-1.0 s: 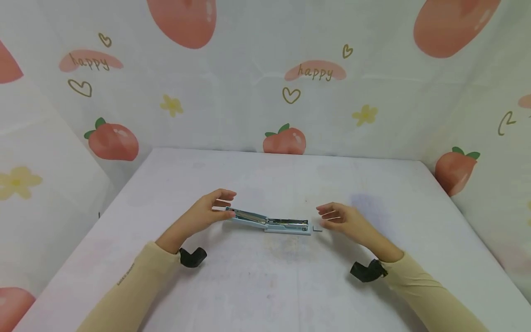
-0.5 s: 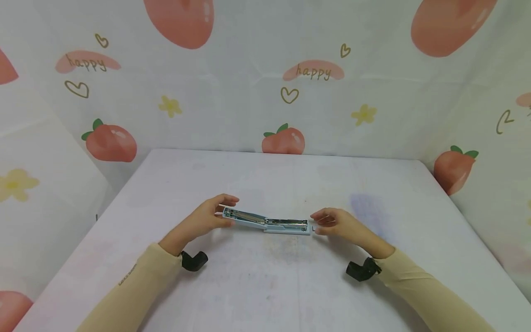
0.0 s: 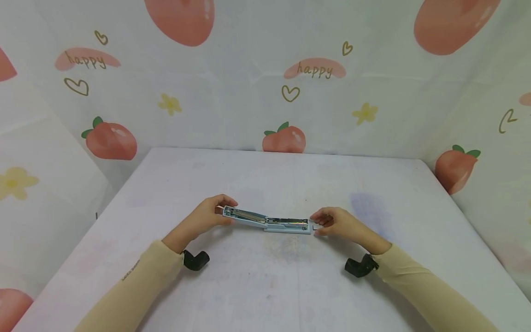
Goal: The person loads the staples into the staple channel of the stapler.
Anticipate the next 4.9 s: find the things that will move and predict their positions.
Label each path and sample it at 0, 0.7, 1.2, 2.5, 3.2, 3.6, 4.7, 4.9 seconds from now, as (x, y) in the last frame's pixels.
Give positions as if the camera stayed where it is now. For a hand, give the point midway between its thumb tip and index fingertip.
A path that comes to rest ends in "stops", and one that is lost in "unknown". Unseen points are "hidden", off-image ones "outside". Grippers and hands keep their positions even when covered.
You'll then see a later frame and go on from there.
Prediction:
small strip of staples: (317, 230) (317, 228) (316, 228) (317, 228) (317, 227) (316, 227) (304, 212) (299, 211)
right hand: (311, 229) (314, 230) (315, 231) (315, 231) (315, 231) (315, 231) (301, 214) (295, 214)

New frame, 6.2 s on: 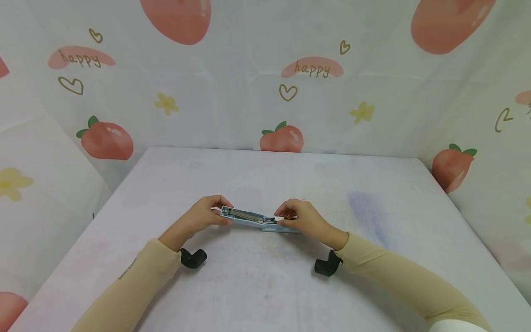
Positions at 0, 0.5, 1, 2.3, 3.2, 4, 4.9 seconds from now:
right hand: (275, 222) (274, 223) (275, 223) (276, 223) (276, 224) (276, 223) (289, 208)

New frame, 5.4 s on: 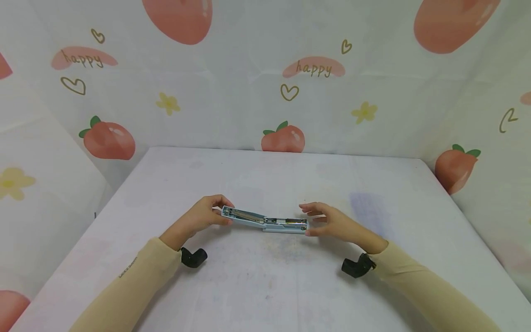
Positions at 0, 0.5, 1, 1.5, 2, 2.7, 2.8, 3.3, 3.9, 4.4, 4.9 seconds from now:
light blue stapler: (265, 223) (265, 223) (265, 223) (266, 223) (266, 222) (271, 222) (271, 222) (275, 221) (284, 220) (287, 221) (289, 223)
left hand: (229, 218) (229, 217) (229, 218) (229, 216) (233, 211) (253, 204) (256, 204) (268, 202) (286, 208) (296, 216) (299, 221)

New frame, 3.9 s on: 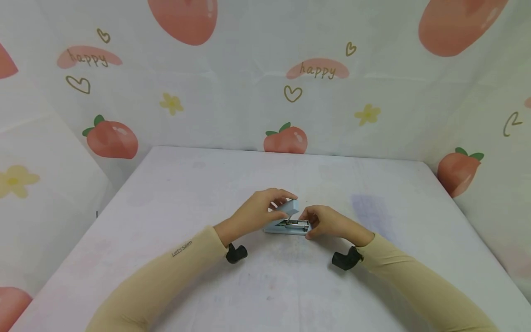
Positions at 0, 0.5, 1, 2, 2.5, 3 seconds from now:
left hand: (289, 209) (299, 217) (302, 222) (301, 222) (299, 226) (299, 219)

